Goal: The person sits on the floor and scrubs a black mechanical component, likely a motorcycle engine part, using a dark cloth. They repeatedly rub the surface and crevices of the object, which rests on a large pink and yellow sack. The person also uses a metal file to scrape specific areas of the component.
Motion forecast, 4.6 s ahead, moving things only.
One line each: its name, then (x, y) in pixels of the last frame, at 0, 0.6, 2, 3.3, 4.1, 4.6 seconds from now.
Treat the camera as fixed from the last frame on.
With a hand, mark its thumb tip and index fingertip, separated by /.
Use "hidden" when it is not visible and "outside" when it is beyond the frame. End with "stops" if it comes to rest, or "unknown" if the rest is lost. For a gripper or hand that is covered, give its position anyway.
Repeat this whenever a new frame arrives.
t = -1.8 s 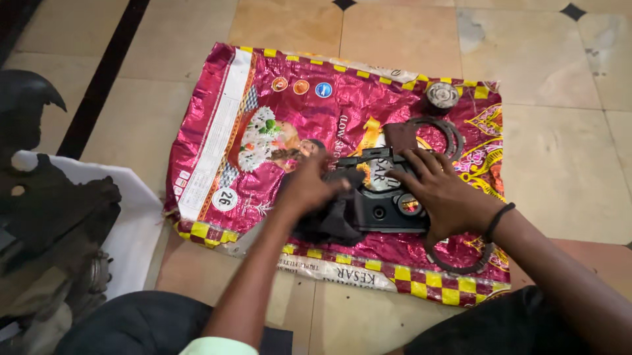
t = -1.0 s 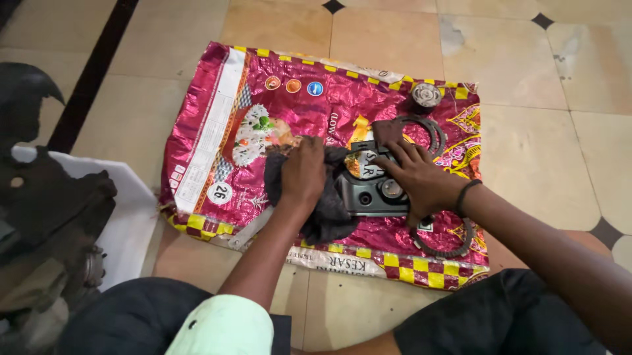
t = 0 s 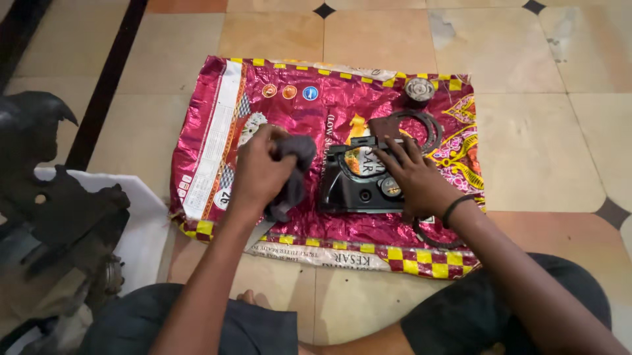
dark cloth: (290, 174) (283, 174) (283, 173) (276, 172) stops
left hand: (290, 158)/(286, 141) (329, 196)/(324, 171) (318, 165)/(310, 159) (326, 168)/(315, 164) (327, 167)/(312, 163) (331, 165)/(326, 153)
right hand: (408, 218)/(373, 148) (391, 222)/(364, 150) (397, 216)/(373, 152) (390, 216)/(370, 147) stops

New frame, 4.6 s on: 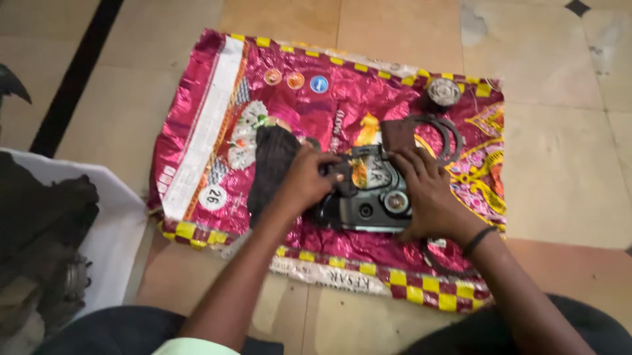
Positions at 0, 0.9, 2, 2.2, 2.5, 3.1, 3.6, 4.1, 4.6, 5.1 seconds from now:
dark cloth: (278, 173) (271, 166) (279, 169) (283, 174) (283, 183) (278, 173) (283, 186) (282, 170) (284, 174) (285, 177)
left hand: (340, 171)/(335, 157) (315, 165)/(313, 150) (326, 154)/(328, 146) (327, 174)/(325, 167) (323, 179)/(320, 174) (323, 163)/(326, 154) (312, 171)/(316, 169) (338, 152)/(339, 148) (337, 165)/(336, 161) (338, 154)/(339, 150)
right hand: (399, 239)/(391, 154) (393, 234)/(391, 159) (393, 238)/(396, 163) (395, 240)/(390, 162) (400, 241)/(387, 164) (398, 238)/(388, 162) (401, 232)/(394, 155) (391, 236)/(392, 148) (378, 229)/(401, 148) (382, 208)/(394, 161)

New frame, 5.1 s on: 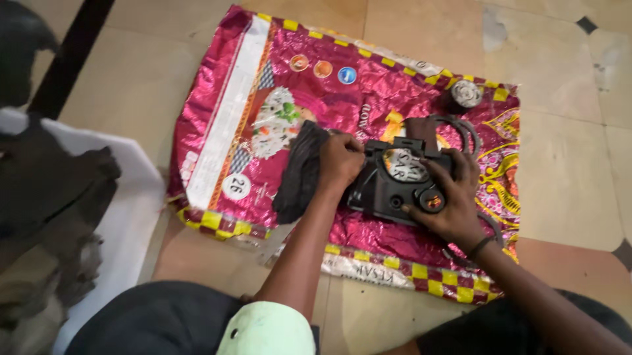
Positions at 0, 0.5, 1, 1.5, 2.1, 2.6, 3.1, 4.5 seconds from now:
dark cloth: (305, 171) (315, 166) (307, 166) (318, 167) (323, 173) (315, 170) (323, 180) (341, 199)
left hand: (361, 152)/(363, 148) (355, 168)/(357, 167) (357, 156)/(357, 154) (350, 171)/(353, 173) (359, 145)/(355, 130) (359, 141)/(364, 129) (343, 149)/(345, 131) (344, 189)/(339, 176)
right hand: (408, 209)/(426, 164) (408, 200)/(430, 160) (407, 200)/(433, 160) (405, 196)/(436, 158) (407, 197)/(437, 160) (407, 199)/(431, 160) (403, 197)/(426, 162) (412, 194)/(441, 162)

